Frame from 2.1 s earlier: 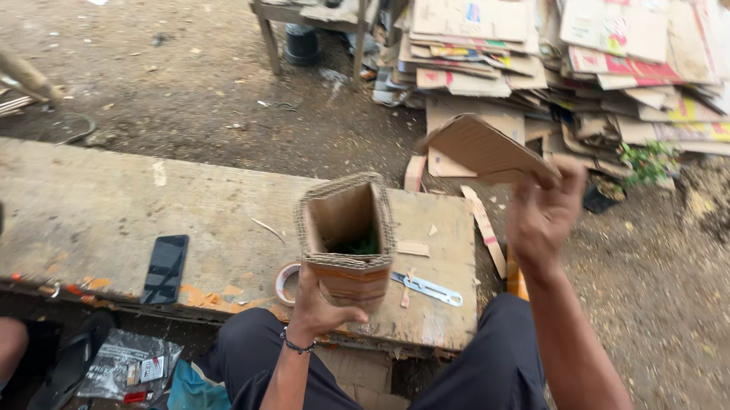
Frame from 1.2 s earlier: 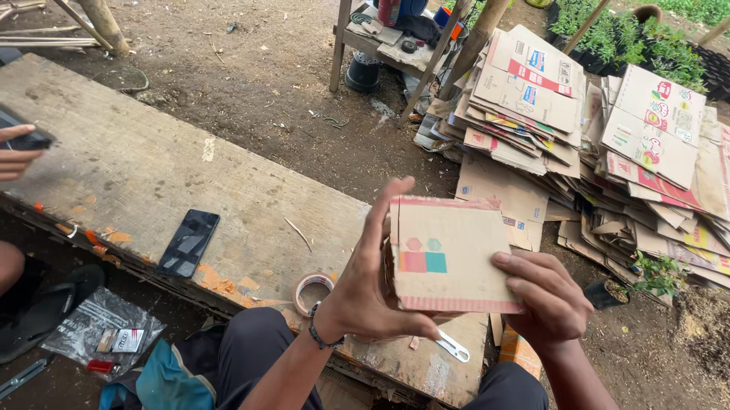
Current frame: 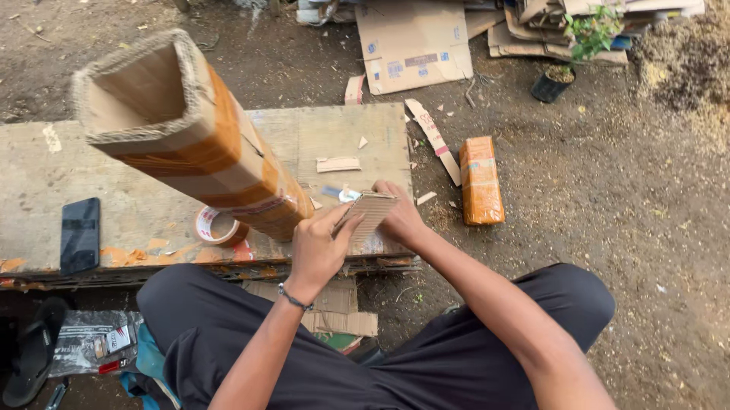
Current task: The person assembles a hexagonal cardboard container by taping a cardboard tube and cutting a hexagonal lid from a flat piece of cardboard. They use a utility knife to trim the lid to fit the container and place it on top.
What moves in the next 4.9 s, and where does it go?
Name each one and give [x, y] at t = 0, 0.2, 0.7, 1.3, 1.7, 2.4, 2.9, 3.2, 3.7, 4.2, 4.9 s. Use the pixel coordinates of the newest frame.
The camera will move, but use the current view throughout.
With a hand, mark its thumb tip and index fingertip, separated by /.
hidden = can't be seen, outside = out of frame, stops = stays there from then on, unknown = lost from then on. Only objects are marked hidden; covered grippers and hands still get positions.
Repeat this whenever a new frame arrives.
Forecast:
flat cardboard lid piece: [370, 213] [381, 234] [366, 269] [397, 211] [395, 176] [395, 171] [397, 167] stops
light blue utility knife: [346, 195] [422, 169] [332, 169] [444, 170] [436, 169] [418, 175] [414, 164] [410, 165] [412, 167] [410, 167] [404, 157]
left hand: [358, 215]/[353, 202] [372, 234]/[370, 219] [342, 291]/[354, 268] [385, 218]/[389, 206] [403, 161]/[401, 152] [398, 165]/[396, 153] [402, 157]/[394, 151] [404, 153]/[401, 148] [407, 155]/[407, 151] [403, 157]/[406, 152] [399, 151]/[403, 147]
right hand: [359, 201]/[361, 189] [426, 177]/[429, 167] [320, 171]/[318, 157] [457, 182]/[453, 167] [438, 177]/[432, 186] [421, 189]/[430, 190] [418, 180]/[425, 174] [414, 180]/[423, 180] [416, 181]/[427, 184] [414, 181]/[426, 184] [408, 173]/[419, 173]

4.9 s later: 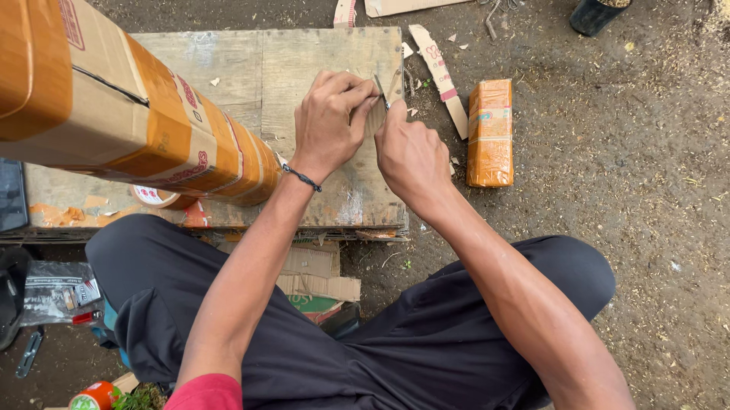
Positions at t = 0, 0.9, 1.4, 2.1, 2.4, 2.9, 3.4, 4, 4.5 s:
flat cardboard lid piece: [370, 112] [373, 115] [371, 114] [368, 107] [364, 103] [367, 108] [367, 102] [368, 101] [383, 78]
light blue utility knife: [384, 100] [391, 110] [388, 102] [385, 97] [382, 95] [386, 104] [383, 102] [383, 101] [371, 117]
left hand: [372, 93]/[378, 87] [375, 103]/[378, 96] [376, 106]/[381, 101] [377, 95]/[381, 85] [366, 103]/[373, 90] [372, 102]/[376, 92] [354, 99]/[347, 93] [352, 93]/[353, 96] [385, 81]/[369, 75]
right hand: [383, 125]/[399, 125] [394, 133]/[410, 135] [392, 127]/[407, 126] [385, 121]/[399, 118] [383, 120]/[399, 119] [395, 131]/[407, 129] [390, 126]/[400, 126] [393, 129]/[396, 124] [379, 131]/[380, 125]

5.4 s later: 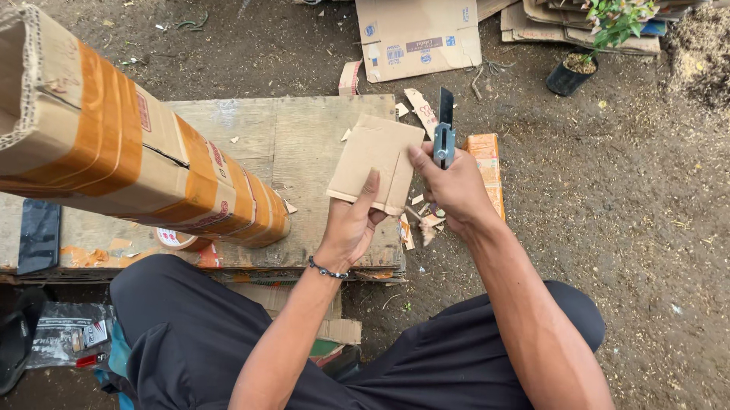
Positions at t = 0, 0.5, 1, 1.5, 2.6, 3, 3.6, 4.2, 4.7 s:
flat cardboard lid piece: [374, 163] [371, 188] [360, 167] [370, 164] [362, 107] [347, 124] [368, 172] [316, 152] outside
light blue utility knife: [444, 134] [404, 149] [419, 139] [400, 157] [436, 120] [388, 154] [470, 111] [441, 149] outside
left hand: [372, 175]/[380, 160] [363, 179]/[376, 183] [353, 146]/[357, 170] [378, 160]/[381, 166] [355, 124]/[366, 118] [364, 139]/[378, 134] [371, 190]/[386, 178] [289, 195]/[294, 168] outside
right hand: [410, 150]/[411, 158] [384, 164]/[385, 165] [395, 134]/[394, 129] [384, 155]/[386, 142] [397, 134]/[408, 117] [393, 139]/[401, 147] [448, 120]/[454, 110] [358, 188]/[366, 162] outside

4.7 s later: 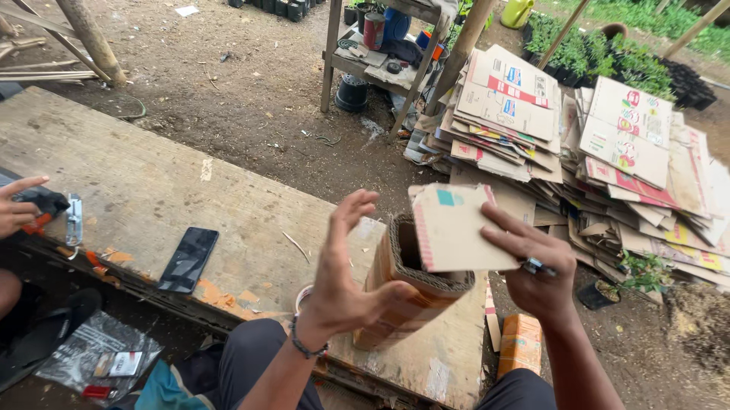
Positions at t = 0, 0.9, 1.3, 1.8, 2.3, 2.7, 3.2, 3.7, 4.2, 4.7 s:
flat cardboard lid piece: [462, 228] [435, 242] [435, 248] [438, 251] [439, 254] [439, 252] [409, 241] [402, 257] [413, 256] [431, 266]
cardboard tube with orange tape: [405, 290] [390, 297] [421, 303] [409, 310] [411, 311] [405, 309] [381, 301] [382, 316] [389, 311] [388, 325]
light blue utility knife: [536, 268] [511, 293] [519, 306] [499, 231] [505, 228] [506, 230] [484, 303] [516, 301] [495, 318] [514, 341]
left hand: [415, 290]/[359, 190] [408, 250]/[366, 189] [406, 256]/[372, 188] [415, 268]/[396, 200] [417, 270]/[404, 211] [414, 268]/[407, 212] [380, 221]/[423, 197] [381, 221]/[428, 221] [400, 226]/[439, 221] [421, 245]/[443, 216]
right hand: [495, 245]/[485, 228] [474, 263]/[463, 243] [490, 279]/[478, 241] [467, 244]/[457, 244] [469, 243]/[455, 239] [474, 247]/[455, 234] [448, 320]/[449, 268] [486, 302]/[488, 263] [477, 316]/[460, 295] [472, 350]/[494, 290]

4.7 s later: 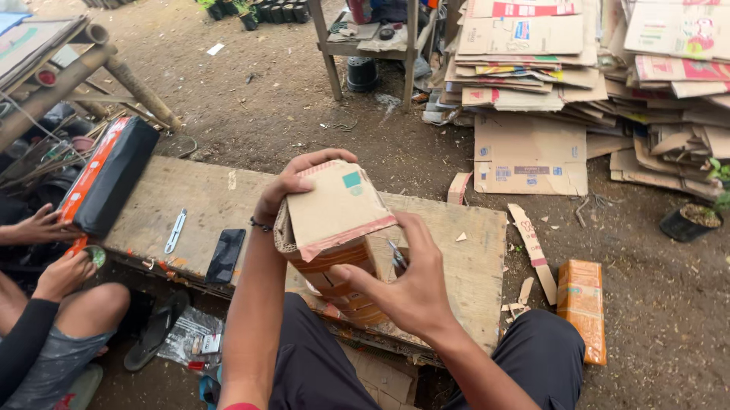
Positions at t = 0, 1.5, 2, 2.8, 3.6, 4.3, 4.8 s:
flat cardboard lid piece: [338, 206] [318, 223] [319, 226] [305, 206] [322, 211] [256, 192] [456, 307]
cardboard tube with orange tape: [346, 273] [312, 280] [322, 284] [326, 282] [344, 273] [325, 267] [325, 267]
light blue utility knife: [398, 259] [389, 271] [380, 273] [371, 245] [489, 271] [496, 280] [554, 277]
left hand: [306, 187]/[350, 158] [292, 274]/[274, 173] [303, 288]/[277, 184] [275, 230]/[255, 169] [293, 234]/[306, 199] [241, 212]/[215, 179] [456, 333]/[482, 316]
right hand: [342, 271]/[378, 214] [341, 270]/[356, 221] [334, 270]/[344, 223] [324, 247]/[333, 201] [460, 267]/[461, 256] [474, 276]/[472, 271] [532, 280]/[538, 275]

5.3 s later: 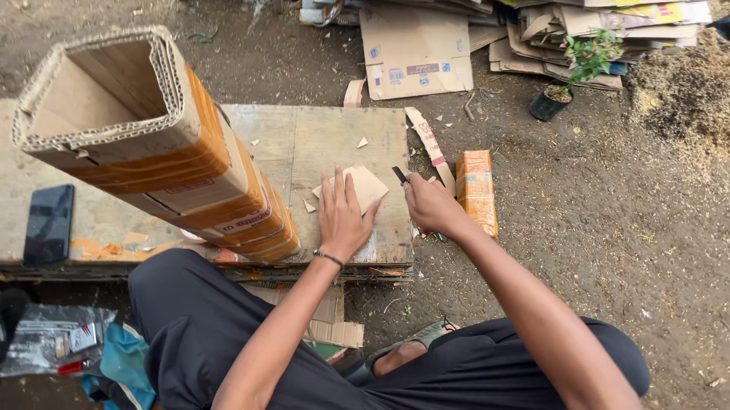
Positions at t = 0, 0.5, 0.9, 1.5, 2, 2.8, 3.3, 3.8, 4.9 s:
flat cardboard lid piece: [356, 189] [354, 183] [349, 183] [347, 186] [349, 185] [389, 190] [420, 167] [431, 174] [424, 183]
light blue utility knife: [404, 179] [371, 167] [365, 161] [372, 174] [387, 201] [427, 152] [475, 122] [478, 144] [481, 132]
left hand: [384, 192]/[350, 159] [367, 183]/[354, 156] [363, 182]/[357, 156] [363, 181]/[355, 157] [362, 182]/[352, 156] [395, 164]/[378, 155] [408, 143]/[395, 144] [449, 167]/[437, 163] [426, 175]/[422, 166]
right hand: [400, 180]/[408, 190] [365, 166]/[376, 171] [360, 162]/[372, 167] [367, 177]/[381, 182] [387, 210]/[401, 212] [400, 169]/[403, 177] [453, 129]/[443, 154] [466, 138]/[463, 145] [452, 144]/[444, 154]

